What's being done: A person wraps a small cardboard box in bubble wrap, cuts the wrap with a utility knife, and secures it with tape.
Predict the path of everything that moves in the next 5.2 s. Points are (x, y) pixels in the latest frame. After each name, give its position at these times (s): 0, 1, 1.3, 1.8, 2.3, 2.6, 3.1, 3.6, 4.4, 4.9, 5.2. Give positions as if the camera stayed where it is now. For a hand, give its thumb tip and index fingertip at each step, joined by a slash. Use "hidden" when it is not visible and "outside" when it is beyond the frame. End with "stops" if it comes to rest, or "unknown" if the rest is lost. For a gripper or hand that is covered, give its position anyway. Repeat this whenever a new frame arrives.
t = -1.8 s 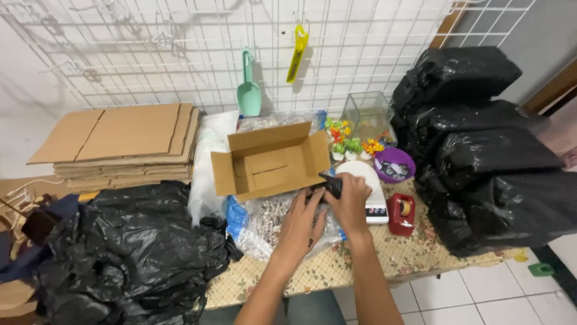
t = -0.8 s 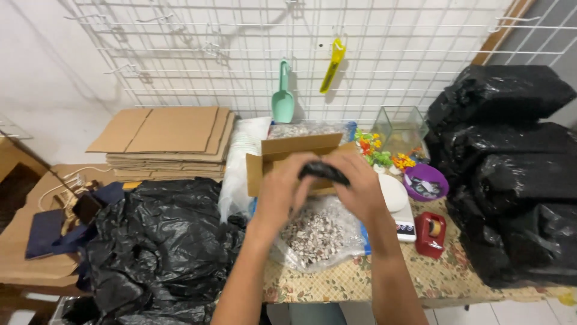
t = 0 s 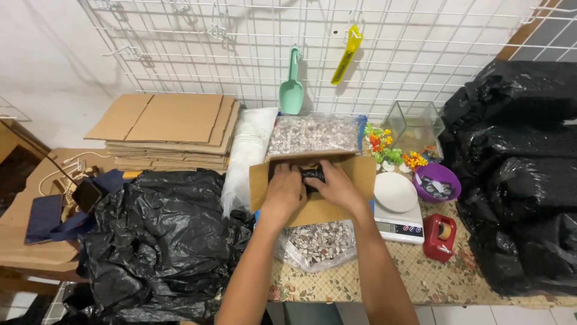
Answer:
small round sticker: hidden hidden hidden hidden hidden hidden hidden (453, 180) (438, 186) (331, 161) (326, 164)
left hand: (300, 186)/(294, 173) (306, 189)/(301, 172) (308, 187)/(303, 166) (392, 203)/(407, 194) (431, 184)/(446, 176) (426, 182)/(436, 181) (426, 184)/(439, 180) (435, 184)/(439, 179) (425, 187)/(433, 184) (321, 163)/(327, 158) (320, 166)/(324, 162)
right hand: (309, 180)/(314, 164) (314, 173)/(317, 171) (316, 177)/(320, 169) (421, 165)/(420, 162) (429, 188)/(430, 187) (432, 196)/(430, 190) (436, 195)/(442, 177) (450, 186)/(453, 173) (423, 186)/(431, 180) (327, 166)/(322, 155) (326, 169)/(324, 165)

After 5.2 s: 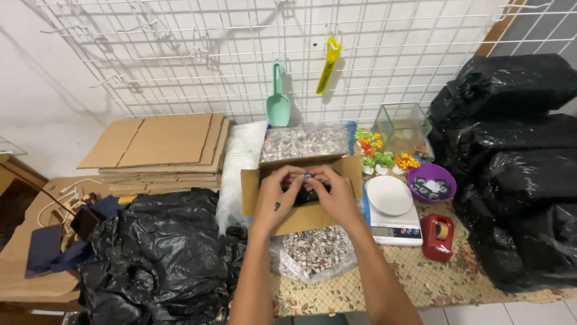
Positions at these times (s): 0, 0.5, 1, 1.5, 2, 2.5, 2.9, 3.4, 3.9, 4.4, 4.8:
small round sticker: (307, 176) (307, 180) (301, 184) (304, 193) (303, 196) (303, 196) (303, 196) (303, 196) hidden hidden hidden
left hand: (302, 179)/(306, 173) (300, 178)/(302, 181) (299, 183)/(299, 186) (294, 189)/(296, 177) (244, 210)/(250, 201) (252, 174)/(263, 156) (269, 176)/(249, 175) (275, 219)/(279, 161) (286, 188)/(279, 174) (279, 170)/(273, 160) (279, 171)/(277, 161)
right hand: (309, 180)/(308, 176) (311, 178)/(305, 181) (306, 186)/(304, 183) (309, 188)/(311, 188) (395, 158)/(387, 157) (330, 169)/(342, 154) (332, 167)/(334, 157) (340, 164)/(343, 154) (346, 163)/(341, 153) (332, 168)/(333, 160) (328, 167)/(334, 153)

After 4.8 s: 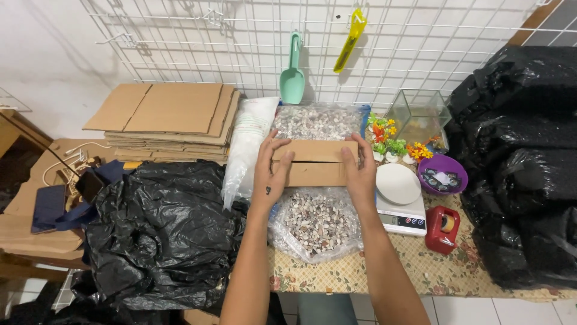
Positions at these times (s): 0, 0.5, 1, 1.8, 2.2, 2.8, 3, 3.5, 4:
left hand: (292, 149)/(291, 139) (308, 166)/(315, 156) (346, 183)/(352, 154) (474, 224)/(477, 222) (474, 227)/(473, 222) (466, 229)/(467, 221) (468, 226)/(468, 221) (466, 226)/(464, 219) (462, 226)/(463, 219)
right hand: (342, 149)/(350, 136) (336, 151)/(352, 136) (364, 158)/(379, 138) (468, 234)/(468, 237) (465, 234)/(460, 240) (463, 245)/(455, 251) (462, 246)/(454, 253) (458, 249)/(452, 253) (453, 250)/(450, 252)

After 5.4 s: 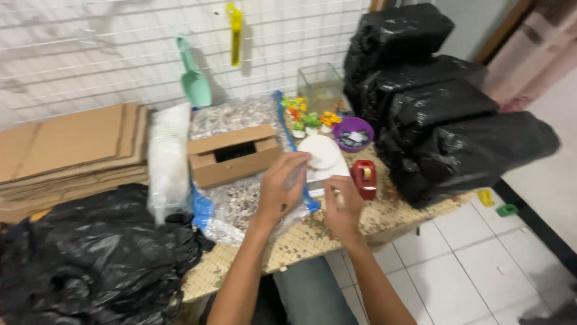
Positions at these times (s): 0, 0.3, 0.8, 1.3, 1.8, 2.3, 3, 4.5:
strip of clear tape: (320, 173) (212, 142) (209, 146) (204, 148) (208, 146) (214, 140) (215, 145) (221, 147)
left hand: (305, 169)/(312, 158) (190, 143)/(200, 130) (204, 152)/(207, 134) (205, 149)/(200, 135) (206, 150)/(198, 140) (207, 148)/(183, 127) (212, 155)/(218, 139) (210, 151)/(214, 136)
right hand: (324, 184)/(324, 185) (231, 143)/(228, 149) (216, 149)/(216, 154) (211, 151)/(212, 156) (218, 145)/(219, 127) (228, 137)/(227, 138) (222, 150)/(230, 152) (226, 151)/(226, 133)

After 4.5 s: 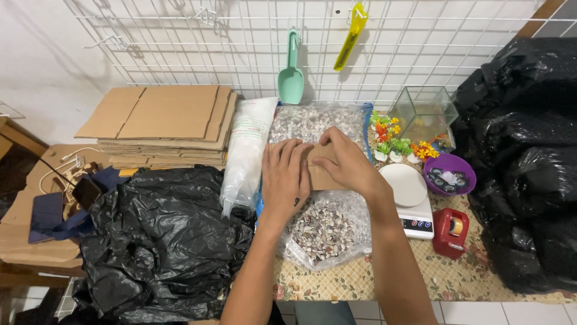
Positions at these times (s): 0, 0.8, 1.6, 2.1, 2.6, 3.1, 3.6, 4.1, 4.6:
small cardboard box: (313, 167) (314, 169) (142, 305) stops
left hand: (304, 161)/(313, 147) (305, 163)/(311, 148) (247, 263)/(243, 241) outside outside outside outside outside outside
right hand: (316, 163)/(323, 144) (321, 164)/(325, 145) (275, 199)/(270, 201) outside outside outside outside outside outside

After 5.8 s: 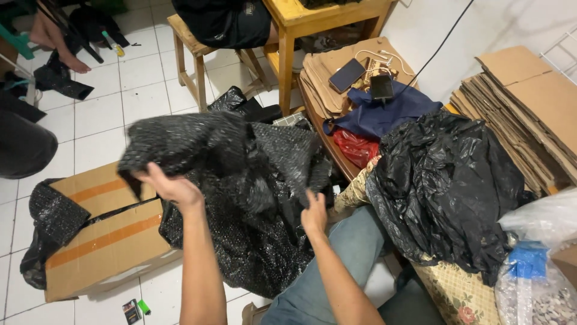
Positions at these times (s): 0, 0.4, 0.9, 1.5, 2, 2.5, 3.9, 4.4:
black bubble wrap sheet: (198, 149) (175, 144) (224, 175) hidden (365, 269) hidden outside outside
left hand: (156, 165)/(137, 151) (126, 163)/(121, 147) (162, 183)/(138, 196) (260, 182)/(276, 185) (268, 171)/(281, 164) (319, 183)/(321, 190) outside outside
right hand: (308, 212)/(305, 192) (273, 233)/(291, 218) (321, 182)/(326, 178) (305, 218)/(304, 211) (373, 227)/(385, 209) (481, 255)/(515, 227) outside outside

